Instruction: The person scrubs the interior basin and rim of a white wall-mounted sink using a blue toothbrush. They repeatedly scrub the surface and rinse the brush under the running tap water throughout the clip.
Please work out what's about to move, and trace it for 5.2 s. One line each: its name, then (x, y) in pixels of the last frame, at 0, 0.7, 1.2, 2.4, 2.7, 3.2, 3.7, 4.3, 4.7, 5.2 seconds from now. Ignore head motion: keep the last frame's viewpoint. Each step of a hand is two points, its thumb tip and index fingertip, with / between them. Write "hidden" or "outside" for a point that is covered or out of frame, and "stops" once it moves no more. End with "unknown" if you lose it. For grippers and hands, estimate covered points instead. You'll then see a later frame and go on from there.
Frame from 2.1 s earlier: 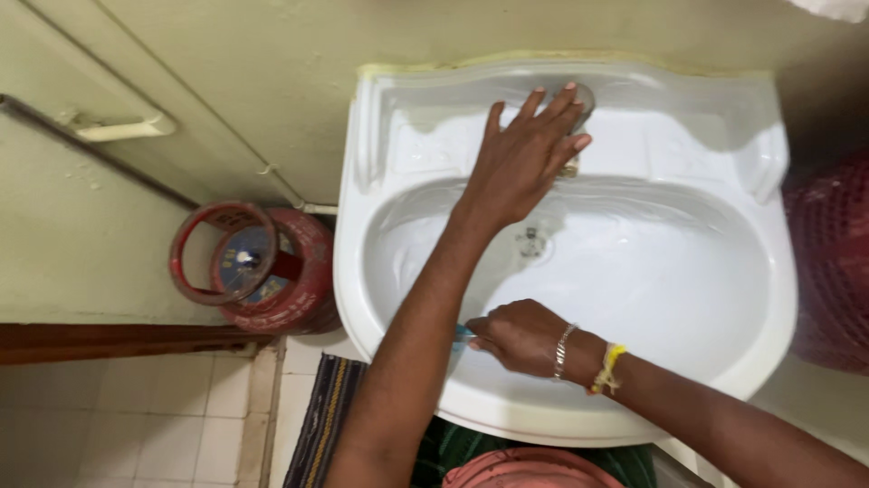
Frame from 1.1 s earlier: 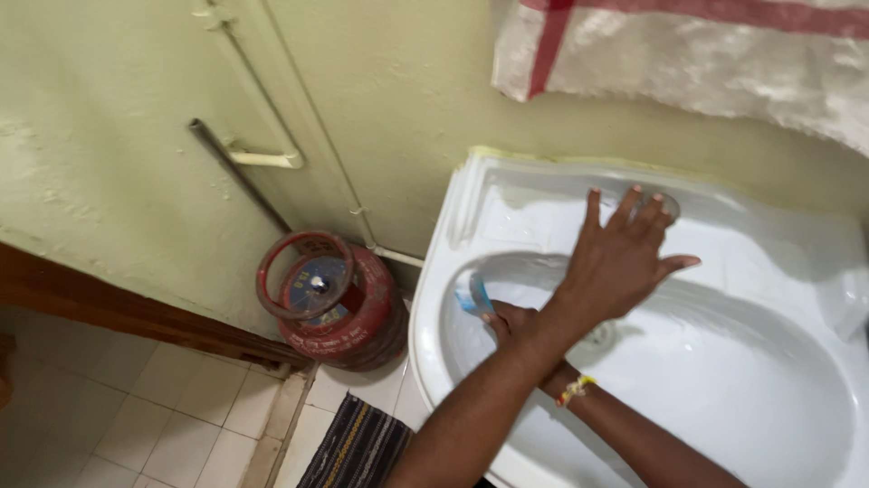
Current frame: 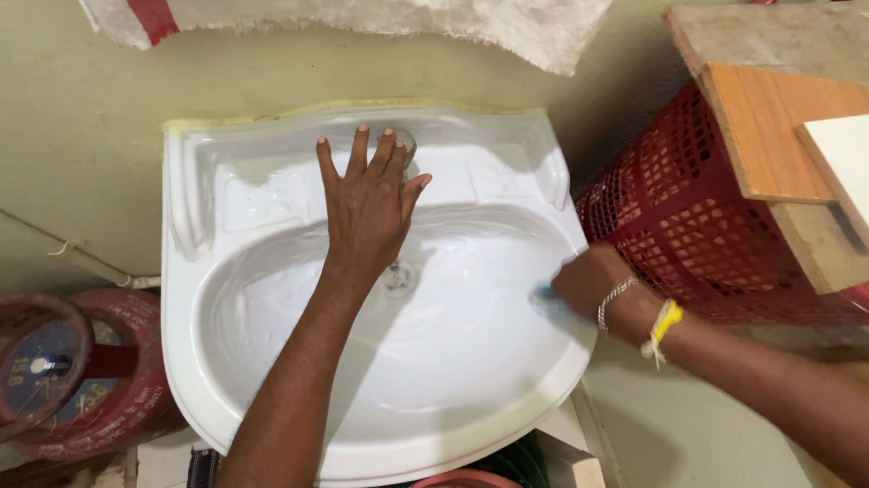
blue scrub brush: (547, 294) (513, 253) hidden (430, 295) (411, 358) (308, 322) (520, 254) (525, 234) (535, 239) (413, 240)
left hand: (426, 176)/(400, 147) (429, 174)/(407, 145) (424, 184)/(402, 149) (431, 182)/(410, 147) (439, 186)/(408, 150) (436, 187)/(411, 152) (436, 186)/(414, 152) stops
right hand: (542, 293)/(568, 298) (537, 259)/(544, 268) (379, 275)/(376, 269) (450, 303)/(458, 300) (434, 357)/(429, 349) (352, 314)/(356, 307) (530, 272)/(542, 285) (530, 239)/(543, 244) (537, 240)/(553, 247) (414, 252)/(422, 262)

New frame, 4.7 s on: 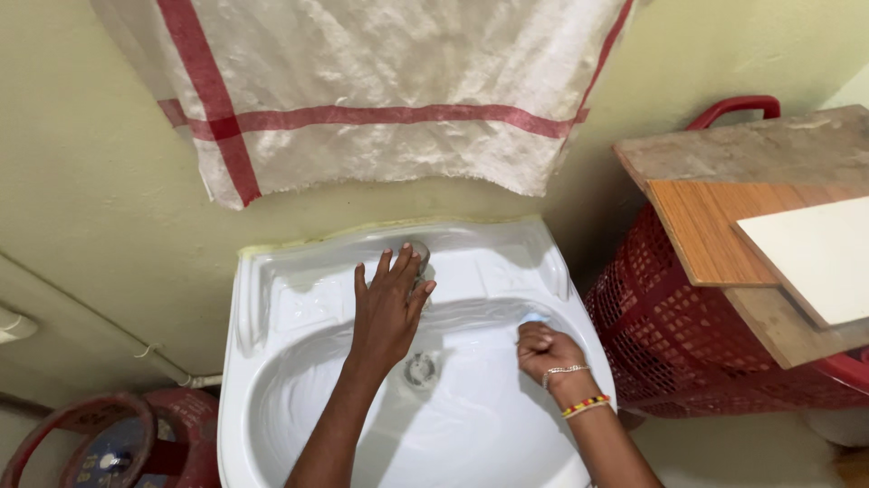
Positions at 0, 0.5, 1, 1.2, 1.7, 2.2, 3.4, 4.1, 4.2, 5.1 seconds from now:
blue scrub brush: (531, 321) (423, 330) (431, 325) (435, 322) hidden hidden (528, 309) (538, 334) (555, 333) (487, 310)
left hand: (432, 287)/(418, 259) (428, 285)/(420, 261) (408, 279)/(418, 263) (411, 280)/(420, 263) (408, 279)/(417, 261) (408, 279)/(418, 261) (416, 279)/(420, 262) (418, 284)/(421, 266) stops
right hand: (533, 323)/(547, 328) (424, 341)/(431, 349) (392, 354)/(393, 360) (436, 331)/(447, 337) (389, 360)/(398, 363) (407, 350)/(417, 357) (534, 315)/(544, 321) (542, 353)/(545, 379) (558, 352)/(566, 373) (503, 326)/(510, 333)

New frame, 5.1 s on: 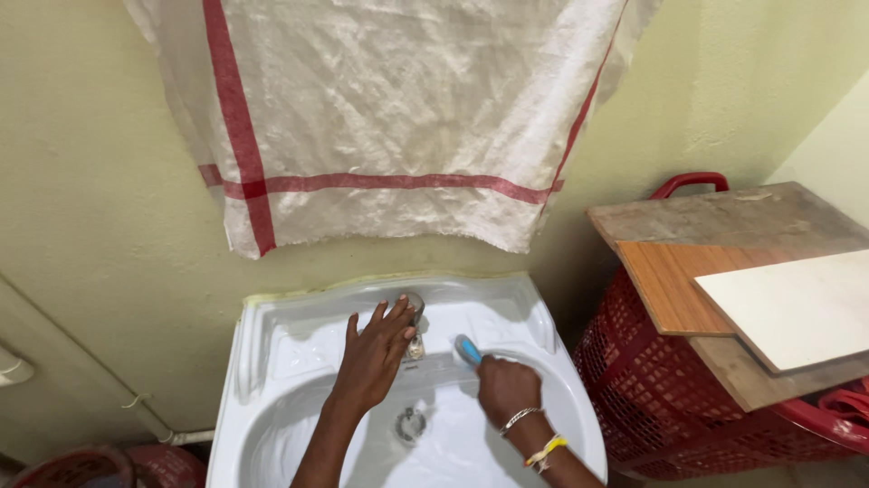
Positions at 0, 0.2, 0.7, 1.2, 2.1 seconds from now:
blue scrub brush: (470, 352) (521, 331) (454, 336) (432, 315) (491, 319)
right hand: (485, 368)/(491, 375) (535, 342)/(540, 354) (482, 350)/(479, 351) (452, 326)/(457, 326) (497, 334)/(513, 339)

